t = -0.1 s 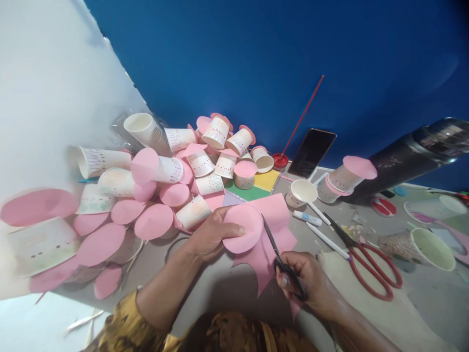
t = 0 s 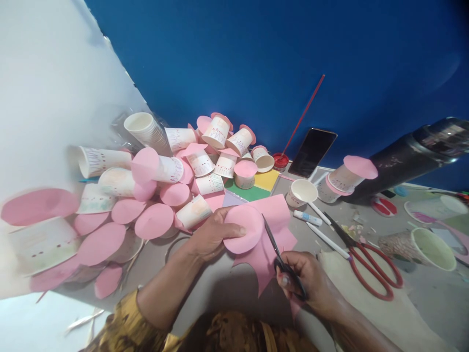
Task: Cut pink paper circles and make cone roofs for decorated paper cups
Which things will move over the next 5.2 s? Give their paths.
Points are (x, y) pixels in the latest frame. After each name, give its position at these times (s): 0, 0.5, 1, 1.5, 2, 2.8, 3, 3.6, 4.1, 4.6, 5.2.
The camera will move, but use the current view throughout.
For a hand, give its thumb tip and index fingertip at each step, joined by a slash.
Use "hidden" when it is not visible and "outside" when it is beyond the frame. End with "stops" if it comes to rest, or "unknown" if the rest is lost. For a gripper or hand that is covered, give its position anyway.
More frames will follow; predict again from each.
pink paper circle: (243, 229) (243, 229) (241, 232) (240, 232) (239, 233) (239, 235) (239, 235) (238, 236) (239, 239) (239, 240) (238, 247)
left hand: (251, 234)/(253, 221) (249, 234)/(254, 220) (248, 237)/(253, 226) (246, 238)/(252, 228) (243, 237)/(249, 228) (244, 243)/(252, 232) (244, 242)/(251, 232) (240, 237)/(251, 224) (240, 242)/(251, 231) (247, 231)/(248, 233) (250, 232)/(243, 242)
right hand: (270, 280)/(284, 283) (270, 280)/(287, 284) (267, 284)/(284, 285) (267, 284)/(288, 285) (267, 285)/(293, 283) (266, 284)/(287, 284) (267, 285)/(289, 285) (266, 286)/(292, 285) (267, 285)/(292, 283) (270, 287)/(289, 287) (287, 289)/(286, 296)

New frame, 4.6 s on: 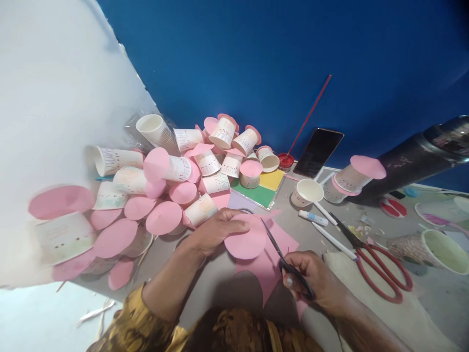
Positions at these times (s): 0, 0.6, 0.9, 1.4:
left hand: (253, 228)/(254, 230) (256, 228)/(249, 238) stops
right hand: (275, 283)/(294, 284) (293, 284)/(291, 292) stops

